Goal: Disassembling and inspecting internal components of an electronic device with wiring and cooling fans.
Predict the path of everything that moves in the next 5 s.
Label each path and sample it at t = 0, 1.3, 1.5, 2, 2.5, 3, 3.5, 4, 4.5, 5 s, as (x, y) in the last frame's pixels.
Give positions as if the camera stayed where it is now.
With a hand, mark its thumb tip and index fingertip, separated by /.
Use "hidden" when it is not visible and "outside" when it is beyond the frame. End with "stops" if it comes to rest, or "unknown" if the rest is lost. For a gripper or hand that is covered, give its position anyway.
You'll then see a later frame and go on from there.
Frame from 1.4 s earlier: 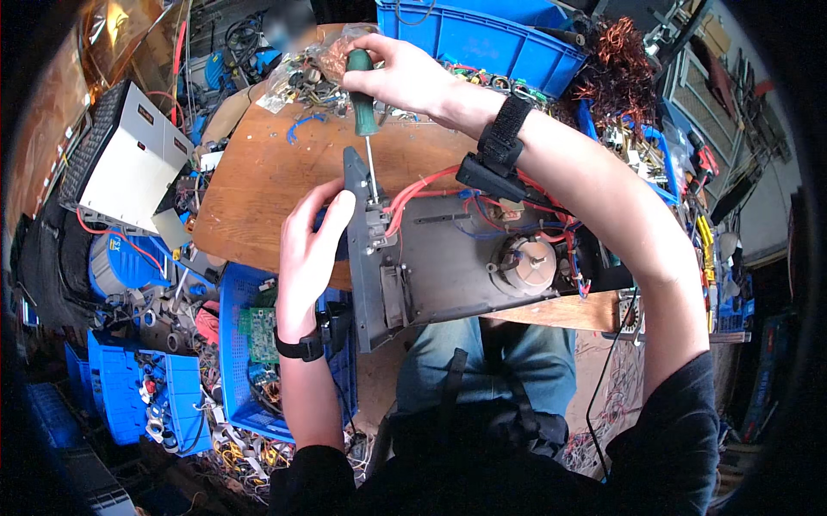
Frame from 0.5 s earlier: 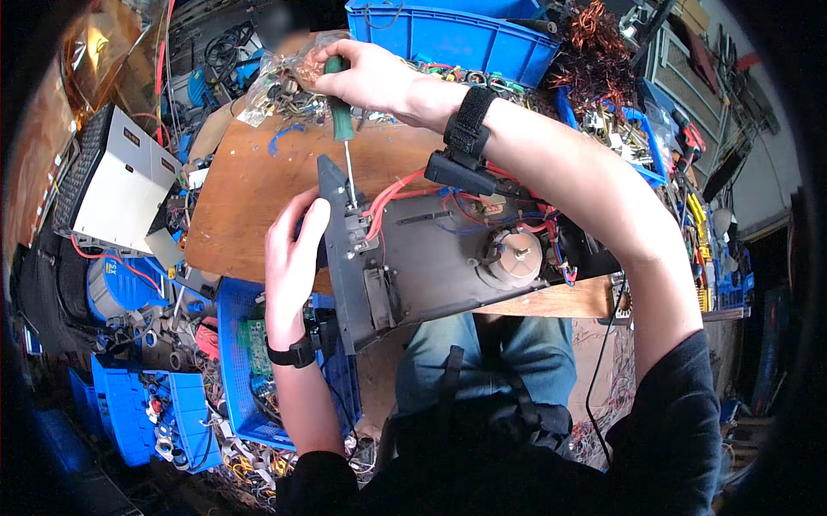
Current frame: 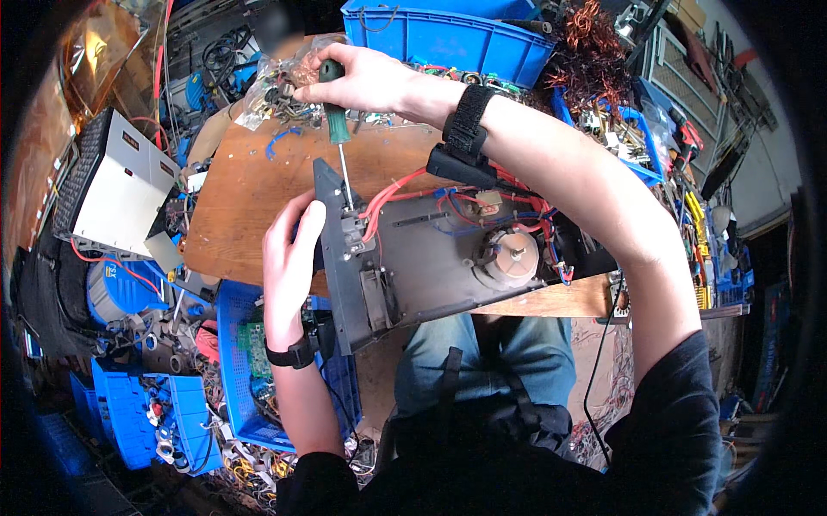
right hand: (305, 92)/(319, 70) (308, 90)/(321, 71) (307, 89)/(324, 68) (312, 89)/(326, 67) (314, 91)/(321, 61) (303, 97)/(320, 67) (317, 97)/(327, 57) (319, 94)/(326, 58) (311, 92)/(329, 62) (322, 74)/(341, 47)

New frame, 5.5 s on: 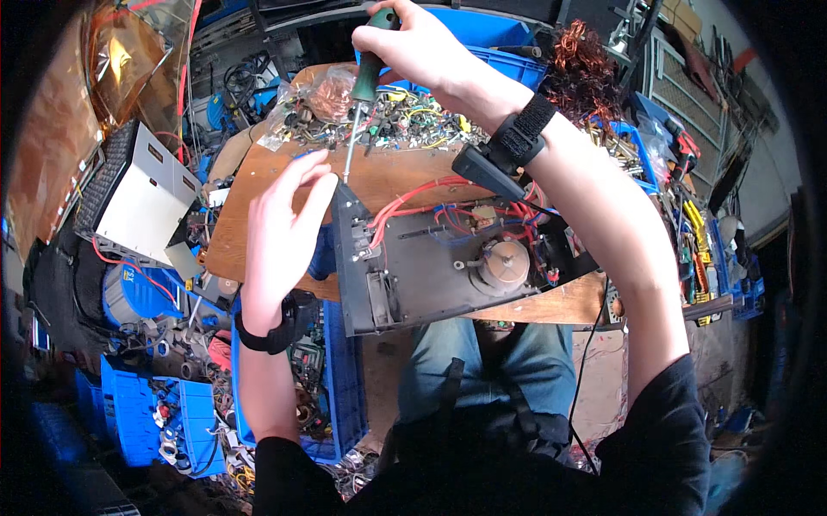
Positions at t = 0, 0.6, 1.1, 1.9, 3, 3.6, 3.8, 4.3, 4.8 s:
green-handled screwdriver: (364, 85) (587, 258) (515, 320) (447, 330) (385, 300) (380, 303) (379, 301) (446, 215) (387, 128)
left hand: (327, 182)/(318, 157) (322, 167)/(317, 168) (362, 112)/(358, 88) (344, 333)/(321, 276) (354, 289)/(305, 236) (351, 279)/(318, 235) (351, 280)/(320, 232) (351, 283)/(320, 240) (324, 178)/(325, 185)
right hand: (352, 40)/(372, 22) (498, 309)/(593, 106) (491, 357)/(504, 281) (457, 390)/(475, 351) (388, 373)/(388, 353) (389, 379)/(388, 361) (394, 378)/(387, 361) (478, 230)/(516, 154) (360, 82)/(381, 93)

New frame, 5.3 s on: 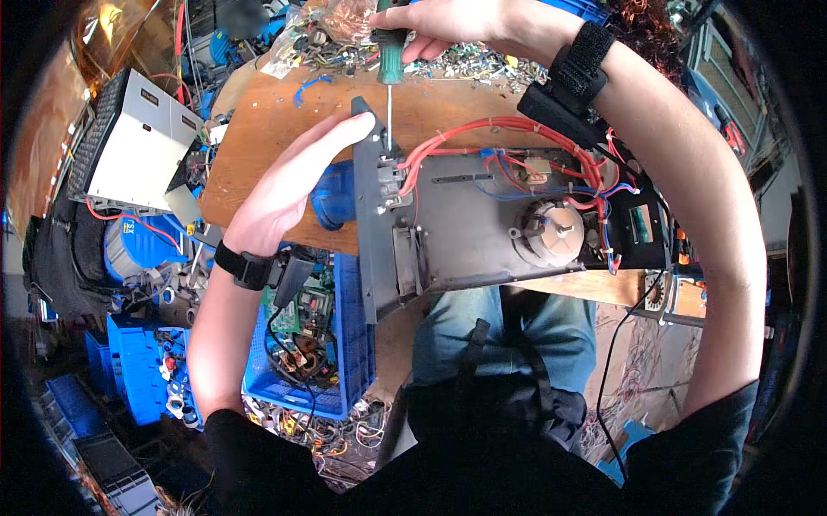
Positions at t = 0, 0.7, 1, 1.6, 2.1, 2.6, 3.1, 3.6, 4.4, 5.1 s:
left hand: (368, 120)/(372, 119) (373, 128)/(378, 120) (367, 128)/(357, 110) (372, 126)/(358, 106) (366, 128)/(360, 112) (371, 128)/(381, 122) (369, 129)/(379, 132) unknown
right hand: (370, 15)/(383, 29) (383, 21)/(389, 42) (376, 31)/(394, 48) (361, 34)/(393, 12) (365, 43)/(382, 19) (347, 28)/(356, 27) (351, 26)/(378, 15) (352, 26)/(378, 32) (362, 26)/(368, 32) (351, 28)/(368, 18)

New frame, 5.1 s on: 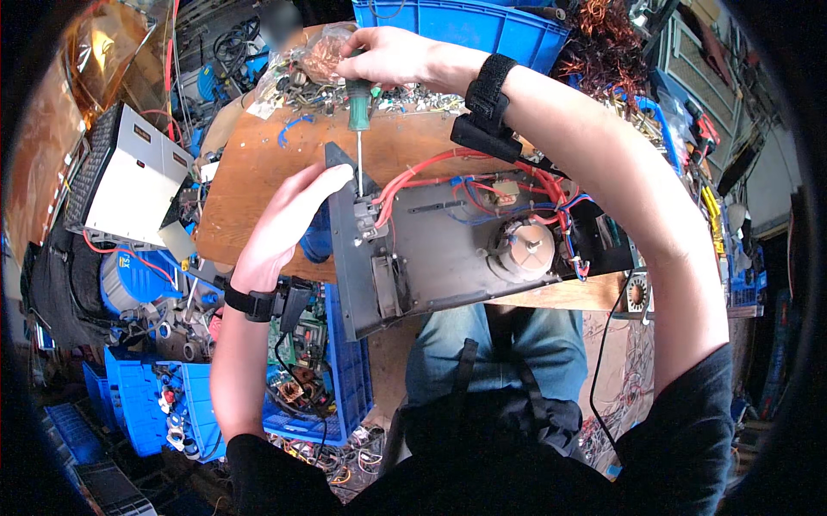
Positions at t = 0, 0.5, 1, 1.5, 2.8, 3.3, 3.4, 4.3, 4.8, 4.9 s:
green-handled screwdriver: (358, 115) (363, 117) (365, 117) (377, 110) (363, 116) (362, 116) (359, 116) (365, 111) (387, 103) (409, 128)
right hand: (321, 75)/(337, 63) (334, 83)/(348, 78) (340, 83)/(354, 68) (356, 74)/(371, 67) (346, 84)/(364, 62) (332, 85)/(343, 69) (336, 87)/(346, 66) (340, 85)/(356, 67) (349, 132)/(360, 120) (366, 171)/(382, 158)

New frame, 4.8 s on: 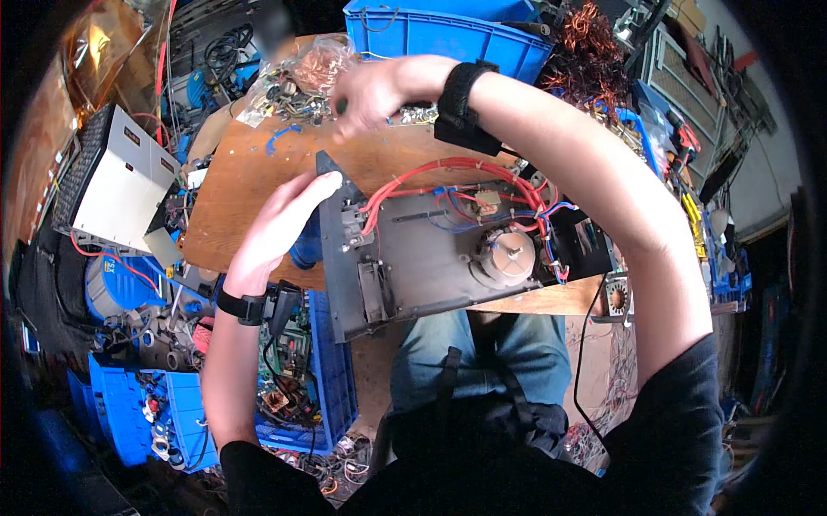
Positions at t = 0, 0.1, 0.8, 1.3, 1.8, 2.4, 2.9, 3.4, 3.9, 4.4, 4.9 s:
green-handled screwdriver: (375, 114) (396, 139) hidden hidden hidden hidden hidden hidden hidden (409, 192) hidden
left hand: (331, 180)/(343, 182) (330, 179)/(342, 178) (335, 172)/(345, 169) (337, 172)/(347, 169) (336, 172)/(346, 170) (336, 171)/(346, 170) (337, 172)/(347, 171) (316, 198)/(304, 185) (346, 221)/(318, 196) (338, 224)/(321, 204) (337, 224)/(326, 206)
right hand: (337, 142)/(348, 130) (352, 180)/(368, 167) (347, 200)/(368, 202) (349, 194)/(370, 189) (348, 197)/(369, 195) (350, 199)/(366, 196) (352, 198)/(361, 190) (349, 198)/(364, 200) (346, 202)/(357, 203) stops

